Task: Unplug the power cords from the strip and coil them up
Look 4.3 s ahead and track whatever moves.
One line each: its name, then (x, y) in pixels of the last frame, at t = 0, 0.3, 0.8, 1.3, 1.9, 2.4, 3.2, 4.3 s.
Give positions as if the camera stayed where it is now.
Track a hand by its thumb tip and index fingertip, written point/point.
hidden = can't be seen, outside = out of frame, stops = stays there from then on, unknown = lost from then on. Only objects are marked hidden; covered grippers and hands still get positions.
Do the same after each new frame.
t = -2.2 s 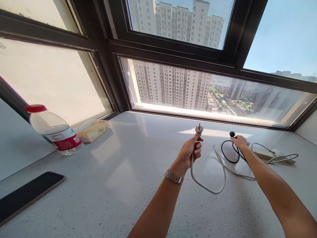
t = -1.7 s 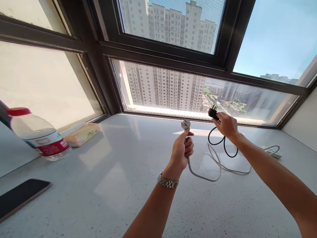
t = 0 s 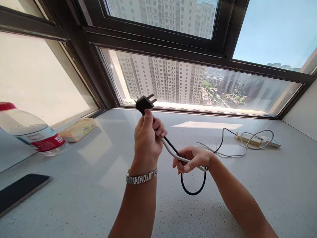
gray power cord with plug: (177, 157) (178, 148) (163, 145) (162, 146) (168, 143) (162, 149) (183, 162) (161, 154)
black power cord with plug: (183, 169) (191, 146) (174, 145) (169, 140) (175, 139) (169, 143) (198, 180) (174, 158)
left hand: (149, 104)/(151, 122) (148, 103)/(146, 125) (65, 99)/(96, 127) (15, 105)/(70, 134) (55, 107)/(83, 132) (3, 116)/(52, 140) (162, 106)/(162, 112) (75, 109)/(74, 136)
right hand: (183, 172)/(173, 168) (185, 155)/(189, 156) (187, 147)/(192, 150) (209, 143)/(213, 147) (231, 140)/(232, 144) (240, 142)/(250, 139) (206, 198)/(189, 156) (218, 150)/(221, 148)

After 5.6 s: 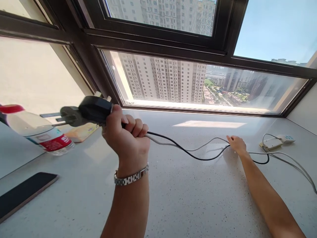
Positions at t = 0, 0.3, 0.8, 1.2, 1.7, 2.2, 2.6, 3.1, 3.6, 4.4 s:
gray power cord with plug: (188, 149) (185, 152) (161, 146) (198, 176) (214, 195) (210, 191) (155, 150) (121, 158) (147, 146) (213, 181)
black power cord with plug: (196, 157) (202, 176) (171, 146) (198, 173) (214, 182) (211, 175) (164, 152) (117, 158) (146, 149) (206, 174)
beige power strip: (272, 144) (272, 144) (272, 144) (272, 144) (272, 144) (272, 144) (272, 144) (250, 155) (241, 165) (229, 179)
white power strip: (287, 139) (287, 139) (287, 139) (287, 139) (287, 139) (287, 139) (287, 139) (264, 146) (259, 148) (218, 139)
left hand: (123, 108)/(122, 127) (162, 111)/(155, 134) unknown
right hand: (227, 134)/(229, 142) (198, 152)/(197, 135) (204, 160)/(214, 158) (225, 142)/(239, 155) (225, 131)/(219, 143) (226, 127)/(213, 139) (201, 163)/(205, 163) (210, 153)/(216, 153) (211, 150)/(229, 162) (228, 156)/(229, 172)

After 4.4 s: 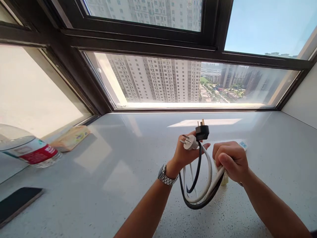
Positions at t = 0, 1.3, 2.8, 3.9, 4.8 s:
gray power cord with plug: (206, 182) (203, 173) (224, 181) (218, 166) (216, 168)
black power cord with plug: (198, 175) (201, 170) (226, 176) (219, 164) (223, 163)
beige power strip: (224, 177) (202, 165) hidden hidden hidden
left hand: (211, 145)/(202, 143) (198, 136)/(195, 137) (227, 183)/(225, 186) (214, 159)/(223, 154) (218, 192)/(223, 173)
right hand: (218, 156)/(222, 172) (201, 155)/(202, 144) (234, 164)/(220, 154) (221, 134)/(223, 149) (217, 141)/(232, 155)

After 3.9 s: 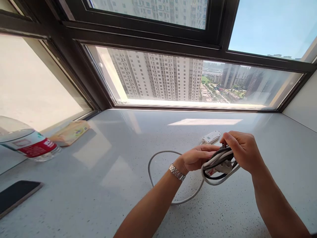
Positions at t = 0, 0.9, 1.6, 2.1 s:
gray power cord with plug: (219, 167) (217, 169) (207, 161) (193, 158)
black power cord with plug: (220, 164) (225, 164) (213, 156) (198, 154)
beige power strip: hidden hidden (204, 161) (194, 156)
left hand: (216, 159)/(224, 154) (219, 193)/(224, 173) (213, 143)/(207, 143) (201, 143)/(196, 134)
right hand: (224, 134)/(224, 150) (219, 142)/(234, 156) (216, 127)/(217, 135) (200, 143)/(198, 138)

